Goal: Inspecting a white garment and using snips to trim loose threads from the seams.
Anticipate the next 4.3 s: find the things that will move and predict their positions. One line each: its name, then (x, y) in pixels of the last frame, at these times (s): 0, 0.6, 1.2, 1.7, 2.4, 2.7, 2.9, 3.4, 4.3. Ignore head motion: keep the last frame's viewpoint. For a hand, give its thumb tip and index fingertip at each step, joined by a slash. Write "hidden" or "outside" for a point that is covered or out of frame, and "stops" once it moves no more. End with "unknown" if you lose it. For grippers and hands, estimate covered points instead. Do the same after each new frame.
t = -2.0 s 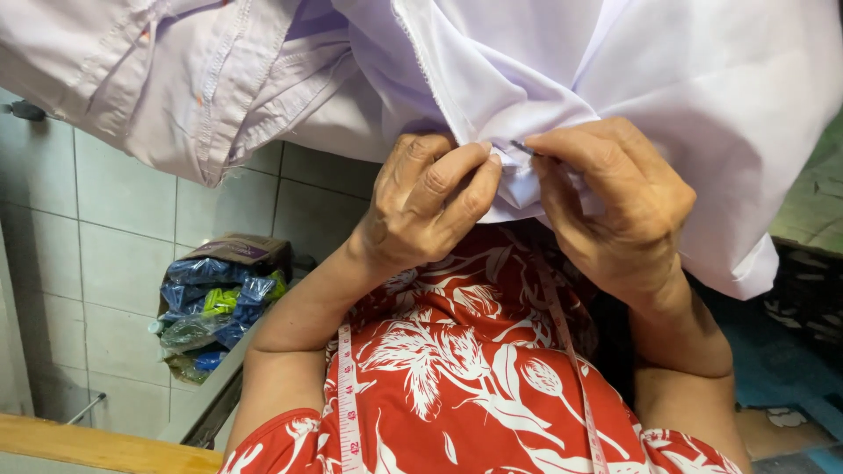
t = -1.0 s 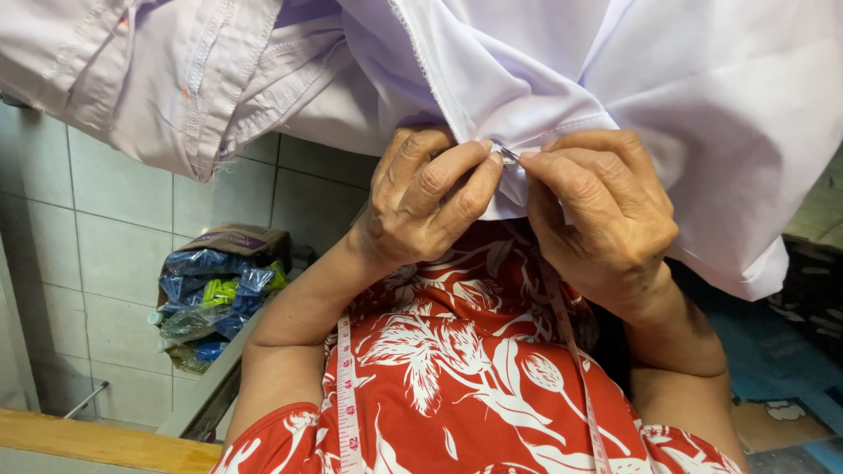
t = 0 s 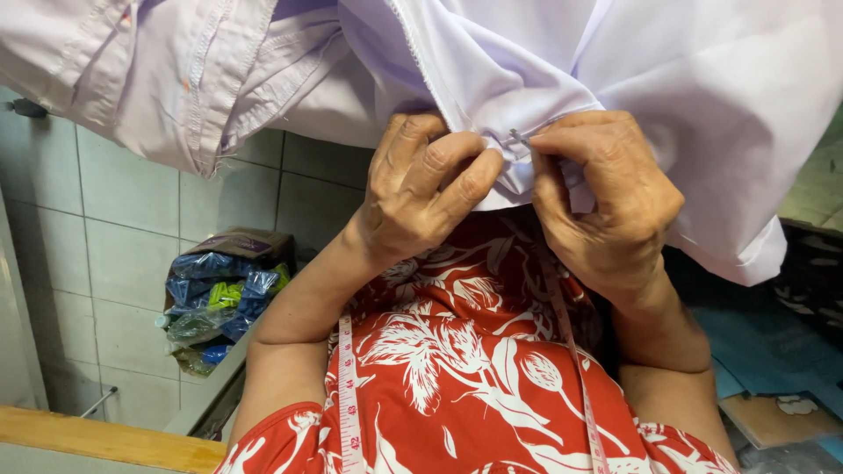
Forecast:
white garment: (472, 68) (477, 73) (475, 73) (481, 73) (479, 73) (481, 76) (480, 77) (456, 69) (405, 7)
small metal razor blade: (519, 137) (511, 148) (501, 146) (512, 153) (534, 115) (549, 95) (605, 87) (712, 82) outside
left hand: (489, 154)/(496, 148) (490, 159)/(499, 146) (488, 152)/(496, 144) (492, 164)/(499, 148) (498, 160)/(507, 159) (488, 168)/(496, 151) (491, 168)/(504, 162) (479, 168)/(490, 175) outside
right hand: (544, 142)/(537, 143) (531, 151)/(525, 149) (518, 159)/(516, 156) (534, 157)/(528, 150) (521, 138)/(540, 137) (530, 120)/(545, 117) (590, 129)/(574, 98) outside outside

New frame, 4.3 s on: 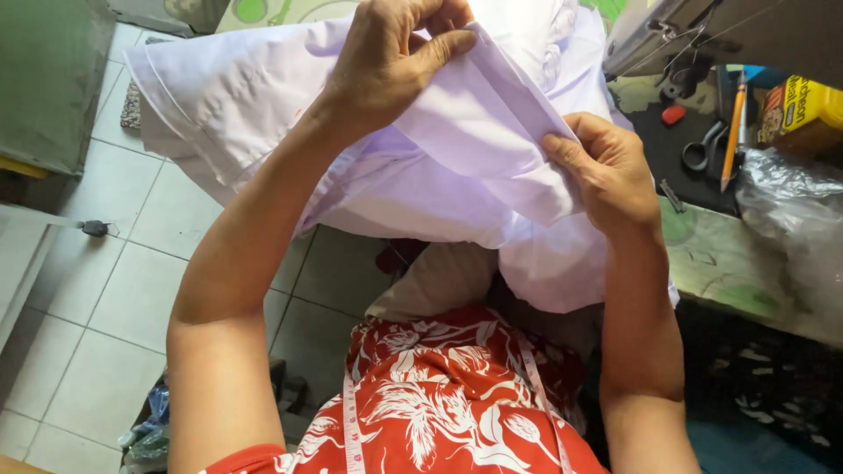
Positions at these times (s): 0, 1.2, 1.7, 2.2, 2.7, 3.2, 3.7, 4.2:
white garment: (441, 138) (438, 133) (433, 131) (424, 136) (412, 144) (397, 157) (407, 162) (418, 172)
left hand: (475, 35)/(471, 39) (435, 34)/(430, 41) (428, 48)/(430, 46) unknown
right hand: (547, 137)/(545, 146) (578, 131)/(589, 127) (571, 171)/(583, 156) (561, 187)/(573, 178) (444, 257)/(444, 247) (412, 277)/(404, 275) (427, 261)/(417, 260) (453, 254)/(457, 227)

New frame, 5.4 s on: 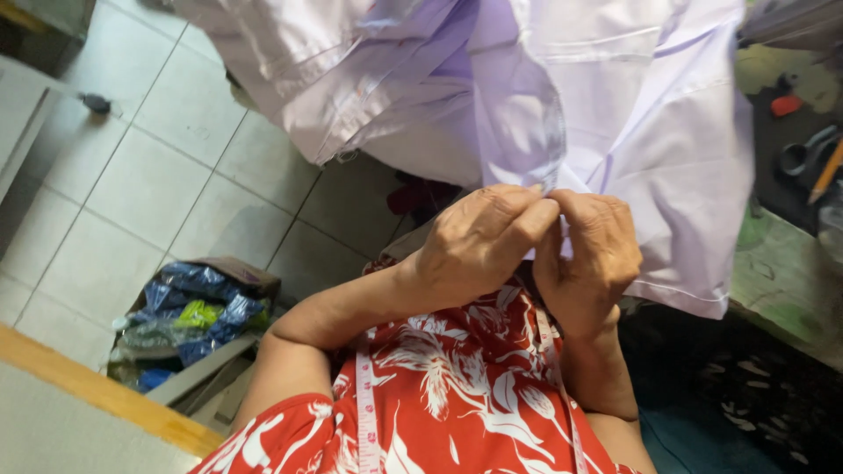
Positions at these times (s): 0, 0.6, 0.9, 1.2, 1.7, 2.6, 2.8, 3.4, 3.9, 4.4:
white garment: (494, 86) (520, 59) (539, 64) (560, 78) (553, 77) (535, 74) (536, 89) (531, 101) stops
small metal razor blade: (755, 203) (755, 203) (755, 203) (755, 203) (769, 199) (746, 186) (803, 193) (584, 179) (564, 185) (559, 186)
left hand: (537, 218)/(562, 203) (533, 196)/(569, 199) (532, 190)/(574, 188) (544, 189)/(560, 202) (532, 183)/(548, 191) (530, 180)/(553, 180) (544, 186)/(576, 173) (564, 189)/(591, 174) stops
right hand: (553, 202)/(547, 193) (555, 192)/(548, 194) (562, 193)/(554, 189) (612, 169)/(600, 172) (788, 212)/(811, 201) (752, 201)/(778, 202) (804, 203)/(820, 198) (603, 181)/(604, 177) (581, 186)/(583, 184) (578, 184)/(580, 182)

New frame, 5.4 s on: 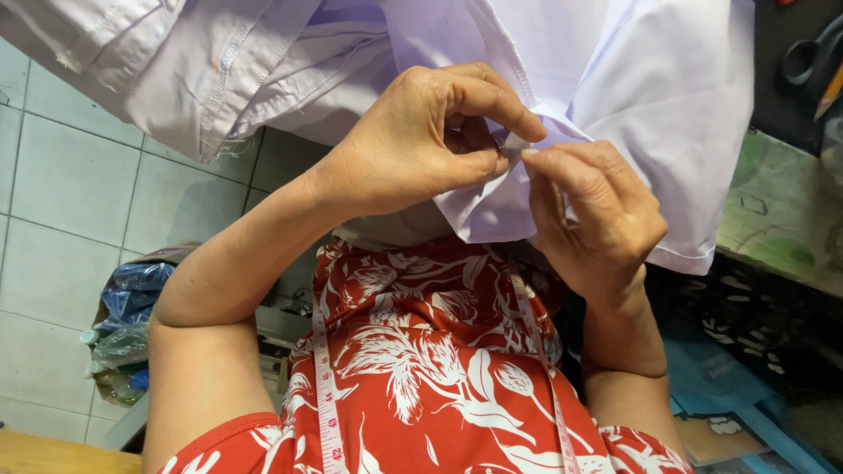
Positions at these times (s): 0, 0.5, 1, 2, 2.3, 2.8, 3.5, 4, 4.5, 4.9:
white garment: (454, 53) (375, 4) outside outside outside outside outside outside stops
small metal razor blade: (514, 154) (631, 5) (587, 8) (575, 25) (573, 29) (567, 35) outside (626, 10) (621, 28) (617, 22)
left hand: (510, 156)/(545, 141) (568, 35)/(615, 6) (563, 28)/outside (573, 40)/(618, 2) (570, 42)/(617, 3) (563, 42)/(618, 14) (586, 38)/outside (584, 49)/outside (592, 38)/outside (587, 49)/outside
right hand: (538, 155)/(532, 155) (636, 19)/(656, 9) (619, 5)/(614, 5) (609, 14)/(601, 18) (604, 24)/(593, 26) (599, 28)/(589, 31) (615, 3)/outside (608, 31)/(620, 30) (609, 38)/(617, 44) (607, 38)/(609, 44)

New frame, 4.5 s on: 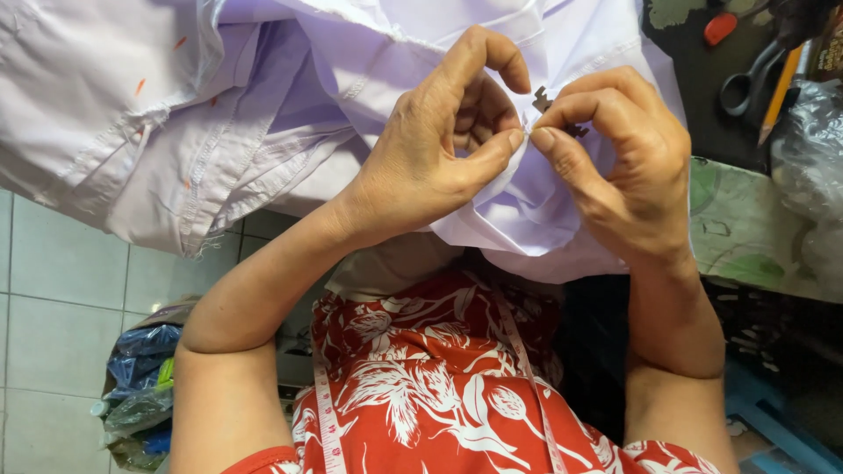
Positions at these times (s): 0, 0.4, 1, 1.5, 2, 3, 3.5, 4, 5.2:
white garment: (349, 92) (351, 92) (424, 46) (483, 48) (469, 58) (339, 81) (326, 78) stops
small metal razor blade: (551, 108) (545, 108) hidden hidden (721, 70) stops
dark blue thread snips: hidden hidden hidden hidden (635, 161) (616, 159) (529, 143) (528, 145) (557, 149)
left hand: (518, 137)/(517, 94) (517, 144)/(519, 98) (521, 140)/(515, 108) (476, 136)/(462, 112) (463, 142)/(443, 123) (503, 132)/(493, 101) (495, 140)/(485, 113) (492, 140)/(491, 124) (485, 150)/(505, 145)
right hand: (539, 124)/(547, 128) (535, 129)/(538, 134) (800, 132)/(825, 117) (727, 86)/(746, 65) (500, 211)/(536, 160) (632, 170)/(626, 139) (530, 143)/(531, 130) (530, 147)/(533, 131) (515, 135)/(536, 128)

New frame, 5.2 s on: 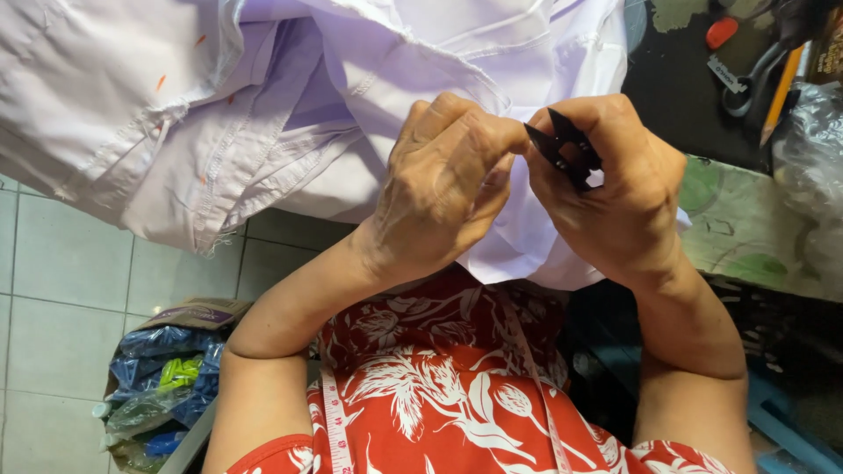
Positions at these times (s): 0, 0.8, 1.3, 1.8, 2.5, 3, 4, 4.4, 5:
dark blue thread snips: (569, 150) (544, 179) (583, 102) (536, 138) (531, 139) (528, 137) (570, 152) (605, 121) (539, 148)
left hand: (500, 150)/(521, 145) (497, 144)/(491, 155) (510, 138)/(515, 133) (506, 127)/(504, 135) (508, 127)/(503, 137) (505, 126)/(501, 139) (504, 140)/(510, 140) stops
right hand: (528, 137)/(549, 129) (526, 156)/(537, 161) (528, 125)/(574, 107) (533, 140)/(542, 124) (531, 147)/(538, 127) (526, 143)/(531, 119) (535, 134)/(545, 138) (541, 124)/(572, 107) (538, 147)/(544, 131)

